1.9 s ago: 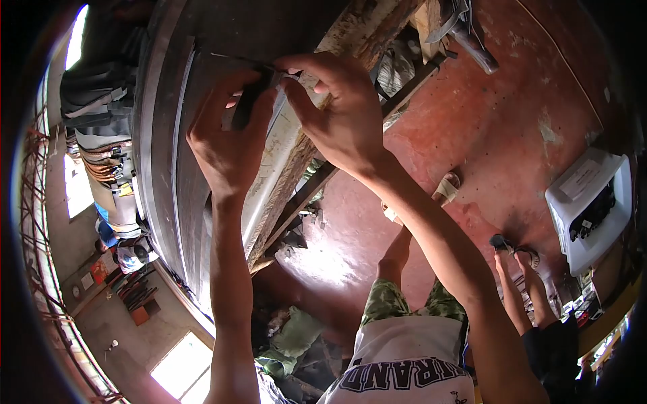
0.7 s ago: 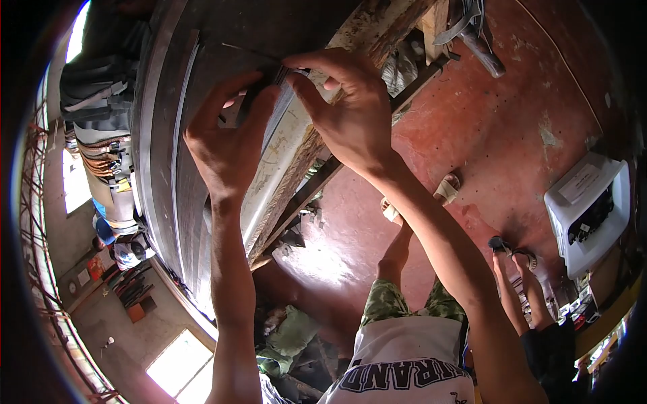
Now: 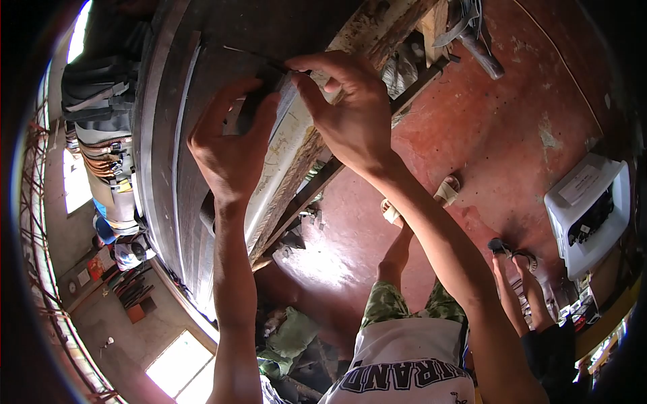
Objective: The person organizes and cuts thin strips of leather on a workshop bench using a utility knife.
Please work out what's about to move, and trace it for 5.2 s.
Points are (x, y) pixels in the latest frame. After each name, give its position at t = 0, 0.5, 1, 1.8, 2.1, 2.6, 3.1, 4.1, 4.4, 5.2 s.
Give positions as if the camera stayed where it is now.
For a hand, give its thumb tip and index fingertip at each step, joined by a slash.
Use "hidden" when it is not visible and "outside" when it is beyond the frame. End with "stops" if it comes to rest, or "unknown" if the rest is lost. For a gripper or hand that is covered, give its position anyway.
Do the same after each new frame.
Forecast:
stack of long dark leather strips: (220, 192) (224, 189) (225, 190) (227, 188) (222, 191) (222, 190) (228, 187) (236, 176) (232, 176) (217, 191)
left hand: (270, 100)/(255, 84) (275, 96)/(261, 80) (272, 96)/(260, 78) (262, 99)/(254, 86) (263, 105)/(253, 91) (265, 98)/(257, 85) (270, 93)/(261, 79) (275, 88)/(268, 75) (273, 92)/(266, 81) (292, 96)/(260, 74)
right hand: (300, 80)/(297, 67) (305, 81)/(297, 69) (307, 81)/(295, 70) (301, 82)/(292, 64) (300, 81)/(289, 64) (304, 83)/(293, 68) (300, 82)/(290, 62) (334, 86)/(326, 67) (370, 125)/(364, 110) (386, 115)/(379, 103)

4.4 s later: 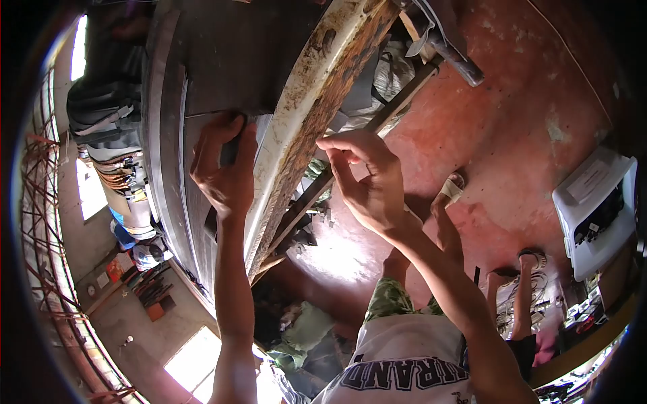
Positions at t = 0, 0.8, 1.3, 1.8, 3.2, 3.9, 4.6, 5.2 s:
stack of long dark leather strips: (220, 207) (212, 216) (213, 215) (225, 231) (247, 247) (233, 259) (242, 261) (238, 269)
left hand: (248, 128)/(239, 122) (267, 128)/(233, 115) (273, 122)/(234, 104) (260, 138)/(235, 113) (231, 228)/(228, 222) (244, 253)/(222, 239) (230, 282)/(227, 283) (230, 285)/(224, 278)
right hand: (335, 153)/(325, 142) (349, 143)/(340, 133) (284, 133)/(266, 114) (285, 133)/(251, 120) (269, 129)/(236, 126) (283, 113)/(254, 107) (290, 115)/(258, 95) (292, 136)/(258, 104)

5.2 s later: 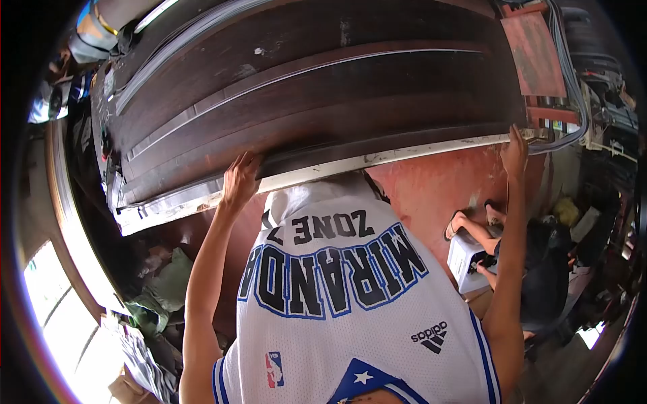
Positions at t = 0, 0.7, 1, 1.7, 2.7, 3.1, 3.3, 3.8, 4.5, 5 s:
stack of long dark leather strips: (323, 157) (329, 154) (333, 154) (342, 153) (291, 171) (291, 166) (290, 166) (250, 164) (265, 135) (261, 135)
left hand: (254, 173)/(260, 157) (257, 180)/(259, 158) (264, 177)/(266, 156) (279, 178)/(281, 157) (268, 179)/(266, 171) (267, 173)/(264, 169) (270, 168)/(267, 165) (216, 174)/(215, 166) (238, 142)/(240, 132) (191, 155)/(190, 153)
right hand: (508, 143)/(511, 125) (378, 146)/(379, 141) (381, 153)/(379, 135) (409, 147)/(405, 132) (445, 155)/(434, 133) (443, 149)/(433, 128) (405, 153)/(395, 127) (416, 138)/(407, 120) (353, 130)/(346, 108) (372, 126)/(366, 104)

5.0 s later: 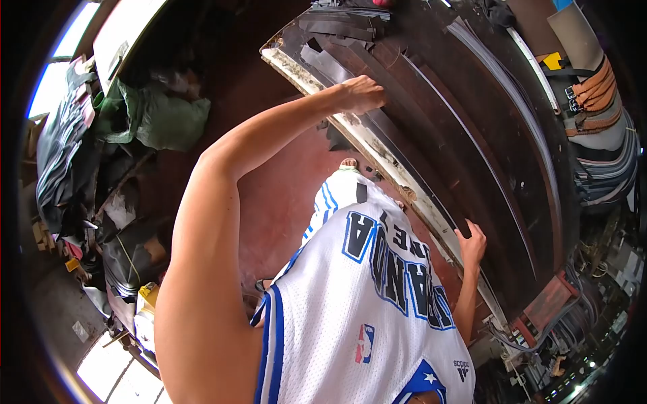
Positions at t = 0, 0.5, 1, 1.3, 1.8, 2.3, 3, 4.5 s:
stack of long dark leather strips: (420, 165) (415, 166) (413, 161) (410, 163) (419, 163) (423, 163) (436, 168) (466, 182)
left hand: (371, 104)/(370, 102) (324, 83)/(342, 67) (362, 120)/(401, 100) (391, 131)/(401, 127) (405, 134)/(418, 132) (411, 141)/(427, 138) (400, 130)/(421, 127) (384, 108)/(409, 105)
right hand: (457, 231)/(467, 219) (458, 232)/(468, 220) (454, 230)/(468, 214) (435, 198)/(448, 183) (439, 200)/(449, 188) (433, 193)/(445, 180) (425, 173)/(435, 163) (422, 163)/(443, 146)

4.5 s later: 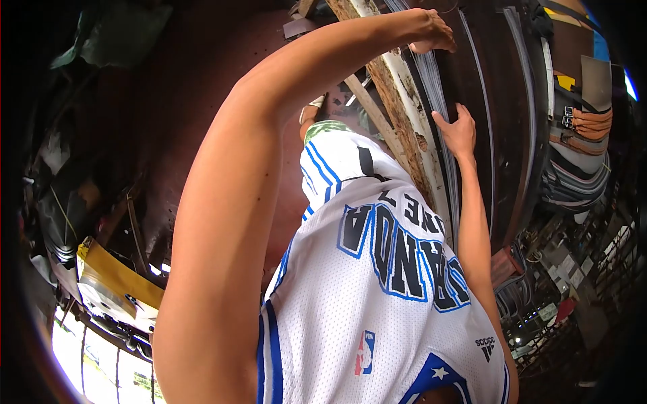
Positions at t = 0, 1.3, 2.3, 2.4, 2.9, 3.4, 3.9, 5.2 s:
stack of long dark leather strips: (453, 141) (455, 136) (430, 147) (425, 140) (381, 129) stops
single long dark leather strip: hidden hidden hidden hidden (423, 119) (440, 126) (457, 178) (433, 188)
left hand: (412, 39)/(439, 47) (407, 43)/(444, 50) (421, 96)/(451, 104) (416, 98)/(443, 105) (402, 48)/(425, 38) outside outside (354, 11)/(355, 8)
right hand: (435, 112)/(457, 102) (435, 113)/(457, 102) (442, 176)/(455, 167) (439, 172)/(451, 164) (455, 170)/(461, 168) (447, 114)/(416, 95) (467, 246)/(472, 239) (441, 250)/(437, 251)

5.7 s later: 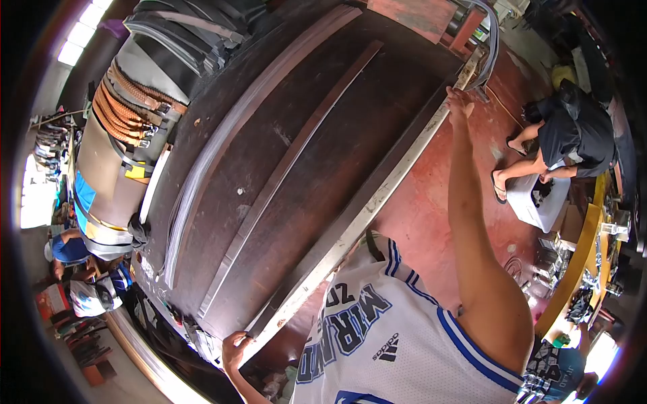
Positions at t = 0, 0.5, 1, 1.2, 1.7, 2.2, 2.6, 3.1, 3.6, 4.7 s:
stack of long dark leather strips: (342, 222) (342, 222) (342, 222) (342, 222) (298, 261) (255, 265) (255, 265) (255, 265) (255, 265) (241, 263)
single long dark leather strip: (339, 220) (320, 245) (306, 266) hidden hidden hidden hidden hidden hidden hidden
left hand: (251, 340)/(248, 336) (237, 351)/(236, 349) (238, 343)/(229, 337) (259, 332)/(243, 320) (266, 296)/(266, 294) (296, 325)/(289, 325) (373, 329)/(372, 326) (385, 313)/(385, 308) (384, 313)/(384, 310) (388, 304)/(386, 301)
right hand: (445, 87)/(450, 89) (452, 83)/(452, 87) (457, 74)/(465, 76) (377, 141)/(374, 119) (337, 223)/(321, 214) (251, 309)/(243, 304) (233, 336)/(226, 330) (230, 332)/(224, 329) (233, 333)/(227, 330) (235, 328)/(218, 321)

